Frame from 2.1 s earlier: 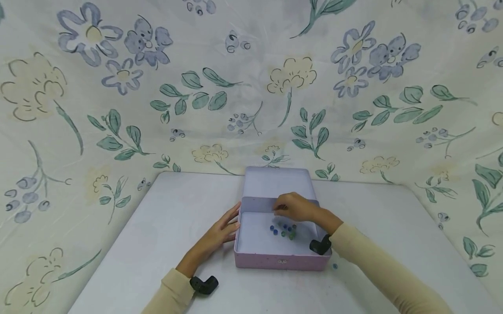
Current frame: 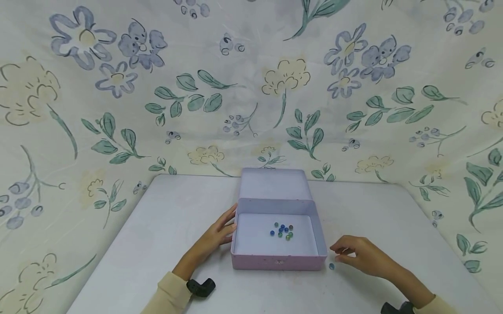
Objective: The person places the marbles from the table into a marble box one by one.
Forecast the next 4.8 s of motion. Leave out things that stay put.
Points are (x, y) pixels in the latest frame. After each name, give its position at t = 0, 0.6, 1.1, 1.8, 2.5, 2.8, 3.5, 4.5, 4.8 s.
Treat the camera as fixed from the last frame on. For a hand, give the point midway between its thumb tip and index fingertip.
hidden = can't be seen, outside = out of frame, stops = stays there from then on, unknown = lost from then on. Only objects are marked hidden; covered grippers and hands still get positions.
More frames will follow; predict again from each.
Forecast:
blue-green glass marble: (332, 266) (331, 266) (331, 266) (330, 260) (333, 235) (322, 227) (288, 212) (270, 214) (270, 216)
right hand: (319, 253) (315, 263) (315, 264) (317, 259) (319, 235) (307, 227) (274, 212) (256, 214) (256, 217)

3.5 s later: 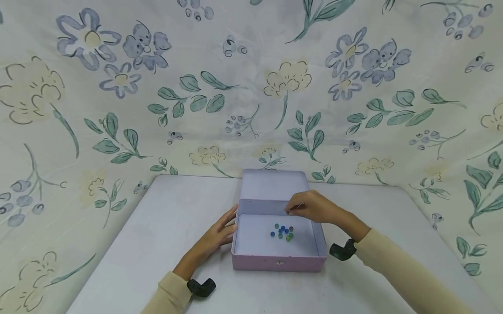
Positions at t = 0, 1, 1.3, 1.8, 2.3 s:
blue-green glass marble: (288, 213) (271, 214) (270, 217) (271, 226) hidden
right hand: (275, 213) (257, 214) (256, 218) (258, 224) (259, 227)

